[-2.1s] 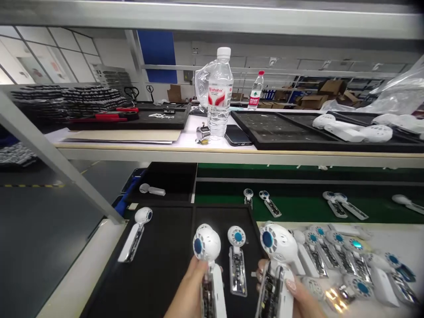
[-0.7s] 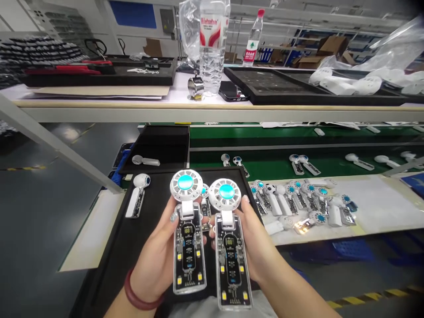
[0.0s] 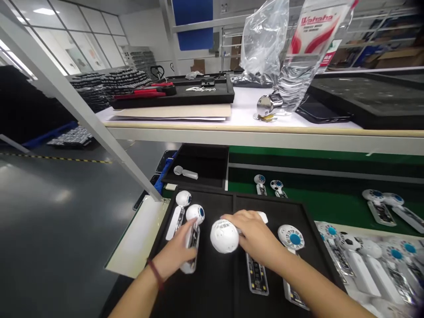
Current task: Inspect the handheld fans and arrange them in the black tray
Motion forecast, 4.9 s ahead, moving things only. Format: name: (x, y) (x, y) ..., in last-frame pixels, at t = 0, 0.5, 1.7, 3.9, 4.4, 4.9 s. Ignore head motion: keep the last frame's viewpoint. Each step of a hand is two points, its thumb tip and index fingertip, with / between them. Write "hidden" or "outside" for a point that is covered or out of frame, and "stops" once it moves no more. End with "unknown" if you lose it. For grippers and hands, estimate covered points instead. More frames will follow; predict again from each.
white handheld fan: (192, 237) (183, 236) (186, 217) stops
white handheld fan: (232, 232) (218, 224) (199, 217) stops
white handheld fan: (260, 185) (260, 185) (238, 188) hidden (232, 288) (231, 308)
soccer-ball pattern handheld fan: (278, 189) (278, 189) (278, 189) hidden hidden (300, 314)
left hand: (190, 250)/(194, 222) (203, 205)/(200, 205) unknown
right hand: (240, 234)/(222, 224) (213, 212)/(223, 194) (231, 186)/(234, 188) unknown

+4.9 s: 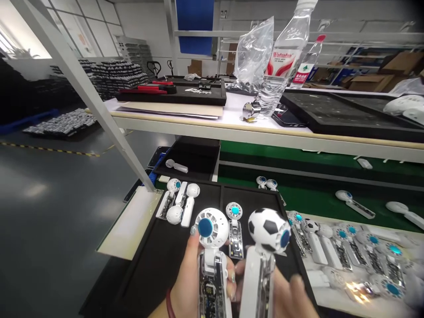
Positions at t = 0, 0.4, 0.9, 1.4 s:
white handheld fan: (213, 263) (219, 274) (199, 276) (189, 264)
soccer-ball pattern handheld fan: (263, 263) (294, 262) (246, 283) (231, 272)
left hand: (198, 228)/(228, 265) (217, 243)/(224, 241) (194, 234)/(215, 259) (188, 232)/(206, 237)
right hand: (292, 268)/(246, 258) (316, 242)/(279, 250) (256, 244)/(233, 241) (246, 229)/(219, 238)

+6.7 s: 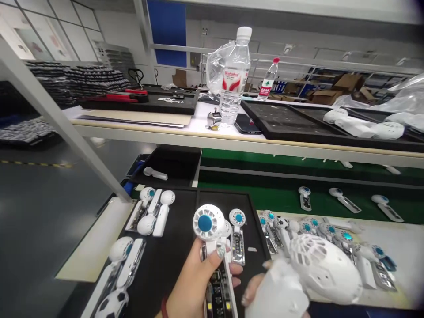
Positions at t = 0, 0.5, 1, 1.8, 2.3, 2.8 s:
white handheld fan: (214, 263) (186, 304) (172, 304) (181, 220) (178, 214) (172, 218)
white handheld fan: (301, 281) (254, 308) (212, 309) (218, 238) (210, 231) (187, 213)
left hand: (221, 244)/(217, 236) (176, 259)/(208, 300) (167, 275)/(184, 276) (185, 223)/(175, 202) (173, 225)/(180, 219) (187, 184)/(183, 184)
right hand: (278, 317)/(252, 271) (279, 284)/(245, 282) (223, 266)/(201, 259) (229, 213)/(216, 213) (212, 224)/(218, 214) (182, 212)/(193, 204)

